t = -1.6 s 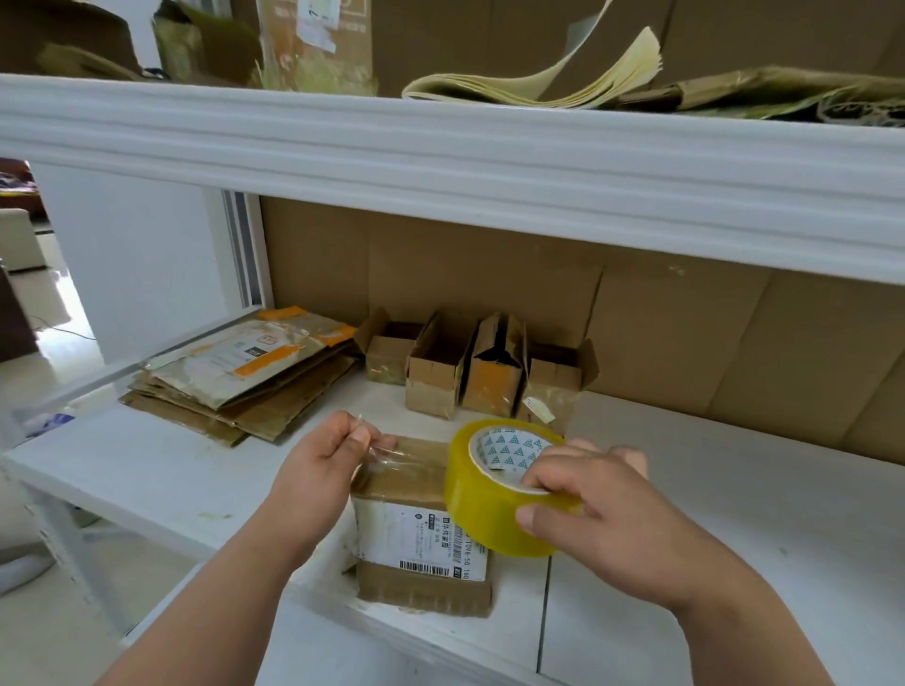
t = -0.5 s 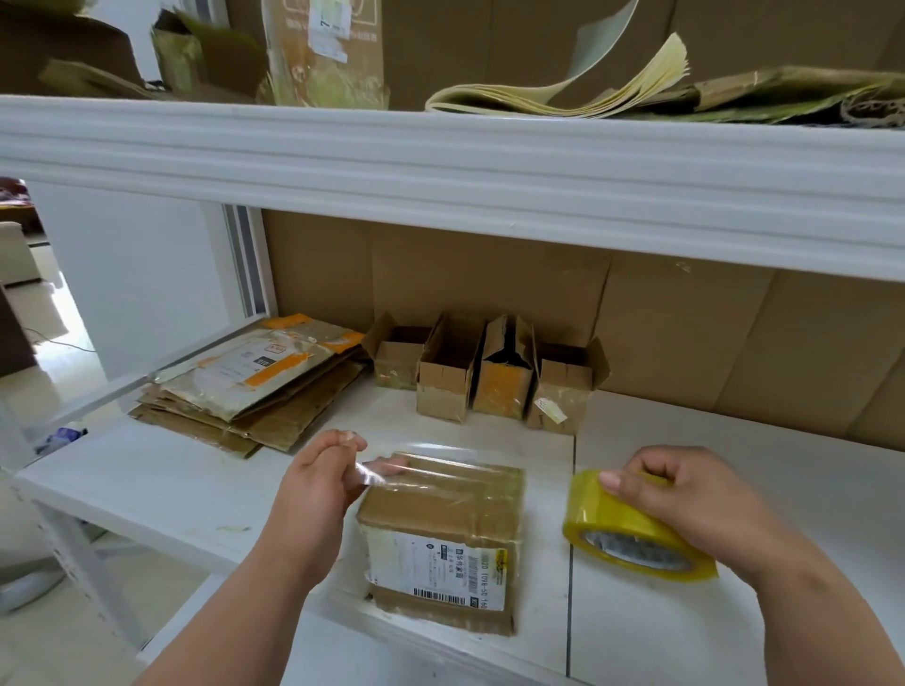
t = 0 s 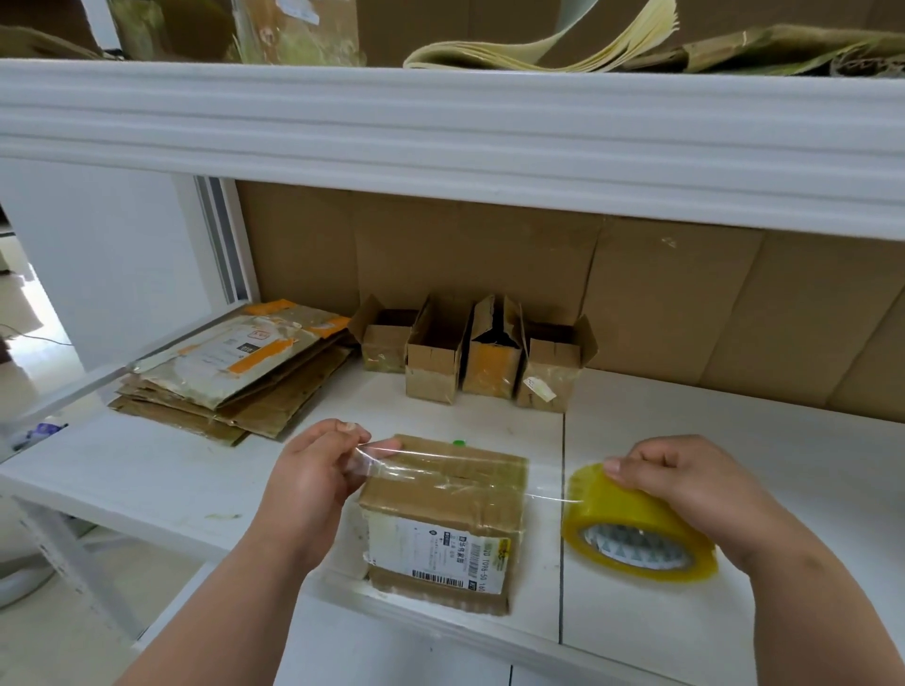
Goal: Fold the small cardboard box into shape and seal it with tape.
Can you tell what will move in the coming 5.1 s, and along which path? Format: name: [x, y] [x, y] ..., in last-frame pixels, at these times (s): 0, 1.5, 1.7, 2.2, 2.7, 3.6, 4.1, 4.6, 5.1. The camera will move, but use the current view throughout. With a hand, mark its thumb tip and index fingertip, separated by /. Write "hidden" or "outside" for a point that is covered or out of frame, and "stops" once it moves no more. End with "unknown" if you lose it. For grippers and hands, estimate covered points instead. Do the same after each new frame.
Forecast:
small cardboard box with shipping label: [443, 526] [467, 521] [459, 523] [457, 519] [458, 515] [406, 446] [403, 434] [410, 431] [410, 426]
yellow packing tape roll: [636, 525] [600, 542] [596, 539] [590, 536] [582, 542] [456, 534] [445, 527] [435, 523] [435, 523]
left hand: [358, 435]/[368, 437] [392, 495]/[390, 505] [356, 478]/[357, 476] [393, 454]/[392, 460] [438, 459]/[420, 424] [418, 432]/[409, 392] [411, 427]/[410, 382] [414, 426]/[413, 400] [401, 438]/[412, 392]
right hand: [596, 459]/[620, 494] [553, 472]/[589, 506] [550, 470]/[578, 502] [546, 466]/[564, 493] [521, 467]/[547, 483] [432, 509]/[445, 466] [441, 532]/[432, 508] [434, 544]/[434, 521] [438, 553]/[425, 527]

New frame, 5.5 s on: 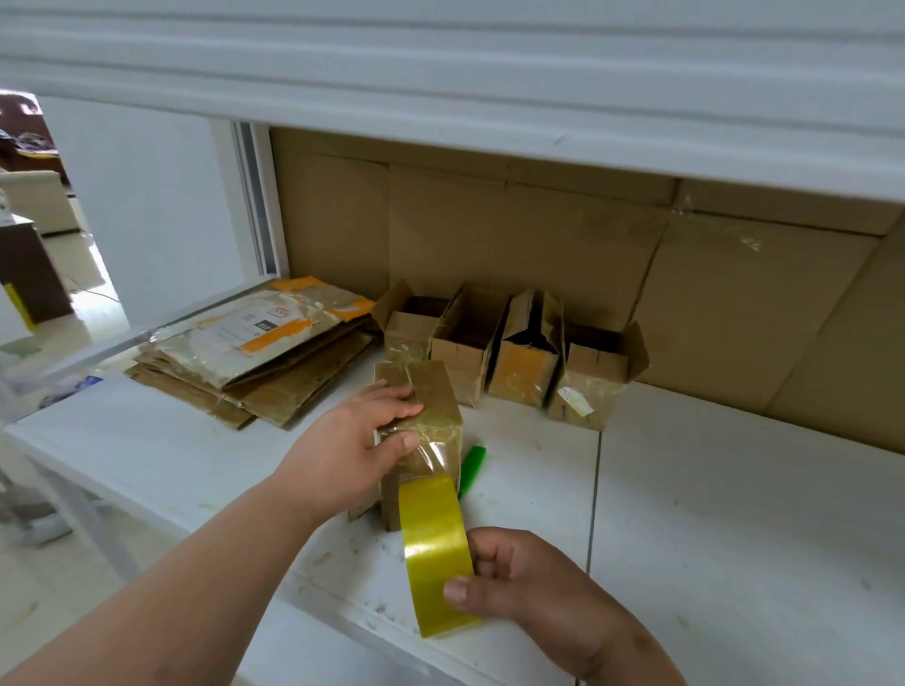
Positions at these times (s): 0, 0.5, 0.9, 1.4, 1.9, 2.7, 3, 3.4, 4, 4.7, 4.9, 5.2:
small cardboard box with shipping label: [421, 436] [415, 428] [413, 417] stops
yellow packing tape roll: [438, 554] [443, 569] [443, 557] [445, 564] [442, 562] [445, 561] [445, 565] [446, 563] [445, 560] [448, 569] [454, 574] [453, 578]
green craft knife: [471, 470] [471, 470] [471, 470] [490, 485] [503, 472] [425, 469] [415, 468] [408, 465] [491, 476] [548, 519] stops
left hand: [414, 432]/[424, 394] [400, 427]/[378, 387] [396, 458]/[381, 484] [413, 488]/[415, 499] [405, 493]/[417, 488] [409, 483]/[424, 477] [405, 481]/[423, 477] [408, 479]/[423, 476] [409, 477]/[419, 484] [418, 480]/[431, 480] [426, 481]/[441, 481] [375, 417]/[365, 370]
right hand: [439, 590]/[424, 559] [457, 592]/[448, 572] [491, 503]/[477, 500] [497, 496]/[470, 476] [494, 465]/[469, 437] [438, 451]/[417, 437] [437, 452]/[414, 440] [433, 458]/[412, 451] [502, 474]/[482, 468] [434, 472]/[430, 475] [436, 489]/[434, 489] [447, 485]/[448, 495]

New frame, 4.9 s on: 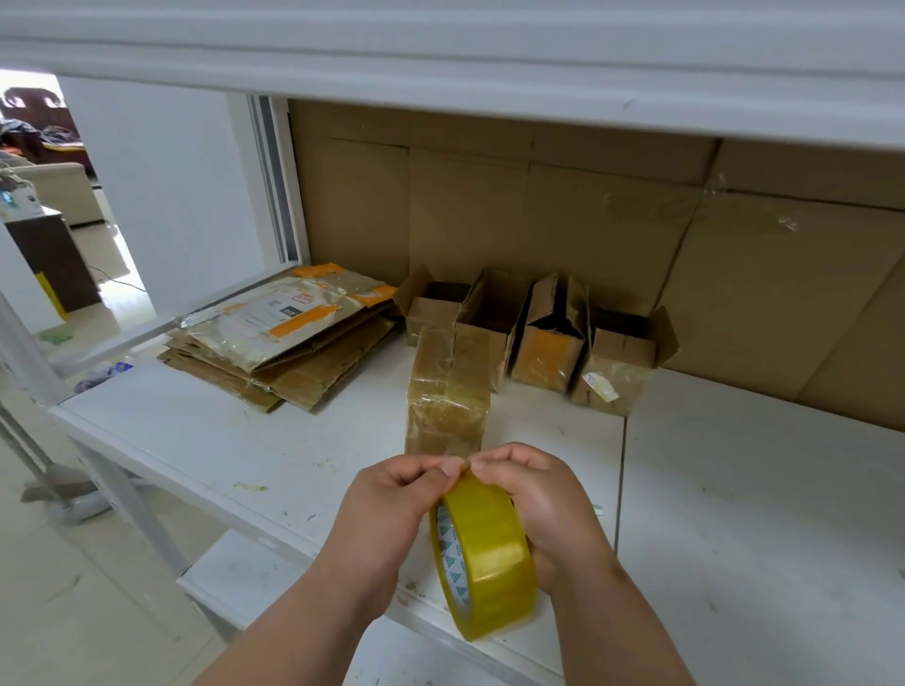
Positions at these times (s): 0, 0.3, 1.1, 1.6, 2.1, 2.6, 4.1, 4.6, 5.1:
yellow packing tape roll: [482, 554] [482, 558] [482, 546] [479, 530] [495, 548] [465, 512] [569, 432] [558, 441] [538, 448]
left hand: [455, 464]/[470, 464] [404, 400]/[393, 354] [452, 429]/[471, 367] [421, 388]/[441, 348] [482, 463]/[467, 466] [420, 413]/[404, 449] [372, 368]/[377, 376] [375, 394]/[376, 398] [402, 394]/[388, 384]
right hand: [464, 472]/[463, 471] [475, 468]/[477, 477] [490, 461]/[486, 467] [485, 454]/[484, 459] [475, 456]/[466, 462] [504, 568]/[475, 514] [543, 372]/[554, 390] [525, 388]/[537, 401] [499, 404]/[510, 406]

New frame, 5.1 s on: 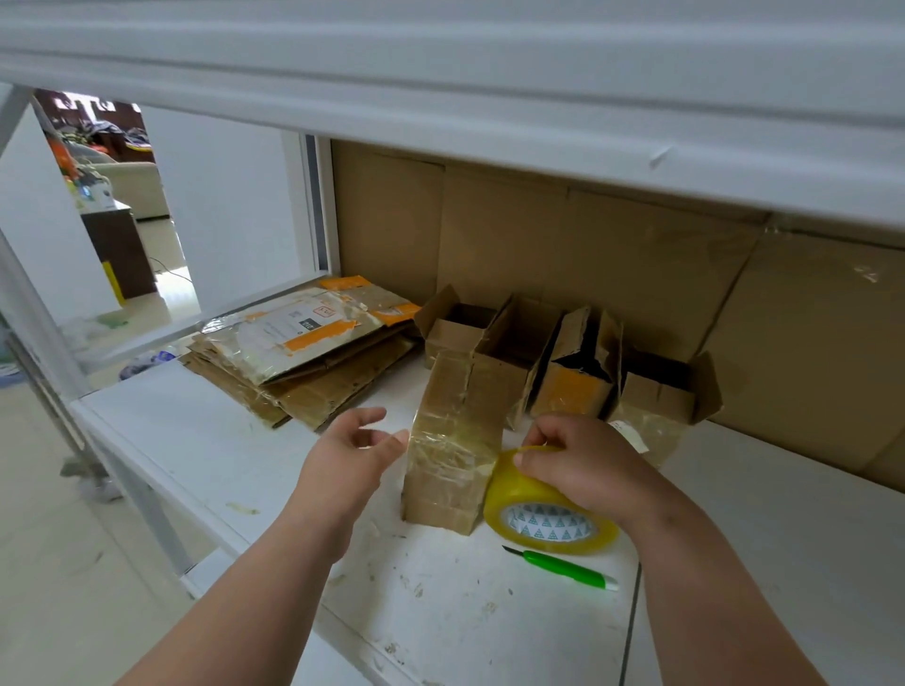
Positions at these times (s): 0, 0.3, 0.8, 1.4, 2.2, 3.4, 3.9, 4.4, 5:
small cardboard box with shipping label: [457, 443] [457, 443] [458, 411] [460, 412] [454, 416] [459, 410] stops
yellow packing tape roll: [549, 506] [541, 507] [490, 509] [472, 526] [469, 536] stops
green craft knife: [563, 569] [563, 569] [563, 569] hidden hidden [524, 457] [474, 454] [470, 450] [529, 505]
left hand: [405, 430]/[392, 416] [397, 423]/[425, 411] [479, 437]/[403, 376] [461, 421]/[402, 365] [422, 411]/[364, 387] [475, 473]/[459, 461] [459, 468]/[454, 461] [460, 468]/[452, 464] [467, 476]/[459, 466]
right hand: [508, 454]/[520, 457] [506, 447]/[519, 454] [493, 476]/[477, 463] [483, 497]/[465, 489] [479, 522]/[463, 518] [515, 447]/[492, 426] [476, 443]/[459, 431] [477, 446]/[466, 442] [540, 505]/[532, 478]

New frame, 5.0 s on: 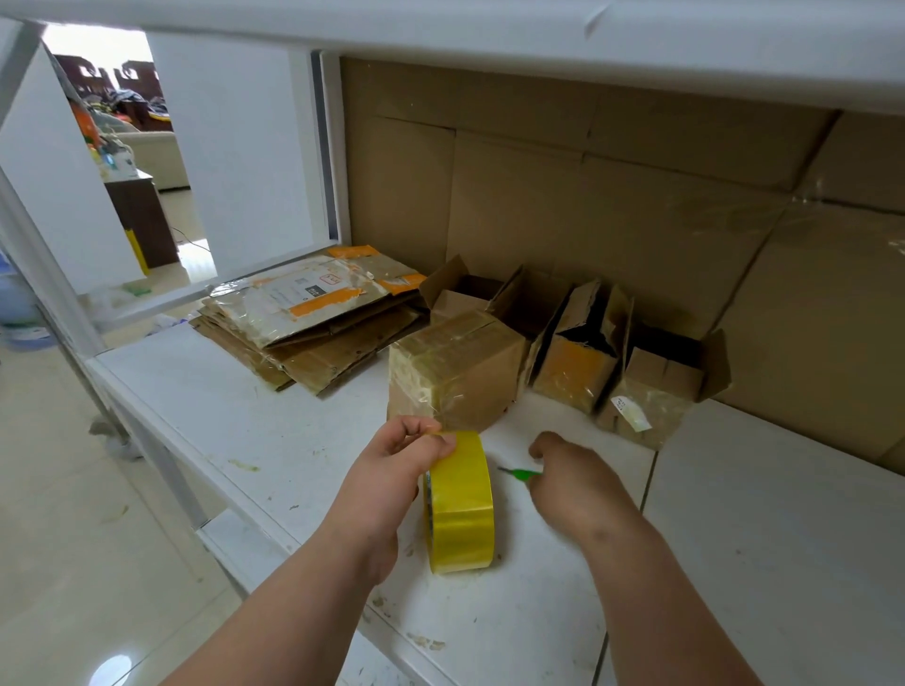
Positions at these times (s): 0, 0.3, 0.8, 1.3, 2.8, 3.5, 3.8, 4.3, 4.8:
small cardboard box with shipping label: [455, 375] [455, 375] [455, 375] [462, 370] [427, 381] [426, 378] [431, 378] [436, 376] [432, 368]
yellow packing tape roll: [461, 501] [459, 501] [460, 503] [461, 503] [461, 491] [461, 489] [459, 484] stops
left hand: [457, 441]/[451, 432] [456, 442]/[452, 434] [451, 422]/[422, 422] [455, 389]/[449, 342] [375, 366]/[413, 346] [400, 371]/[414, 356] [386, 380]/[420, 355] [416, 369]/[423, 352] [451, 374]/[421, 345]
right hand: [535, 475]/[530, 450] [517, 432]/[507, 430] [442, 426]/[442, 424] [453, 425]/[453, 428] [444, 411]/[467, 421] [436, 394]/[477, 411] [429, 379]/[474, 409] [440, 382]/[479, 407] [460, 377]/[470, 409]

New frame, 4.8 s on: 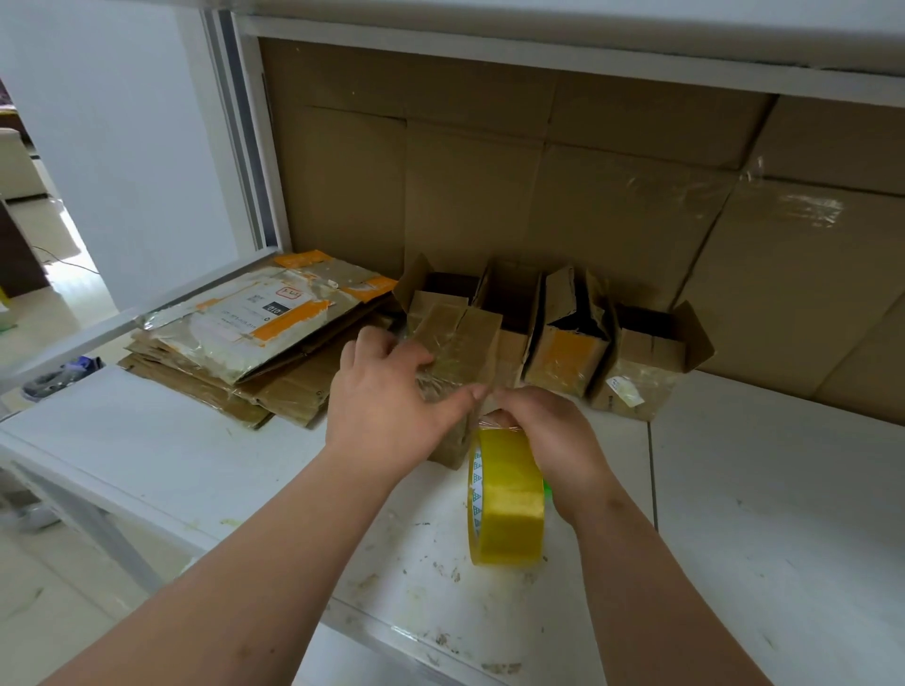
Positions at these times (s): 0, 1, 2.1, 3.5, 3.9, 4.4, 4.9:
small cardboard box with shipping label: [452, 379] [432, 395] [457, 393] stops
yellow packing tape roll: [506, 492] [522, 474] [530, 491] [502, 477] [506, 479] [584, 475] [567, 442]
left hand: [481, 384]/[429, 355] [423, 377]/[397, 356] [401, 387]/[443, 335] [429, 392]/[431, 418] [404, 398]/[416, 415] [346, 342]/[354, 347] [346, 355]/[352, 357]
right hand: [487, 385]/[497, 415] [515, 411]/[522, 411] [531, 425]/[533, 420] [565, 496]/[505, 473] [569, 487]/[512, 467] [625, 447]/[561, 423] [570, 380]/[549, 397]

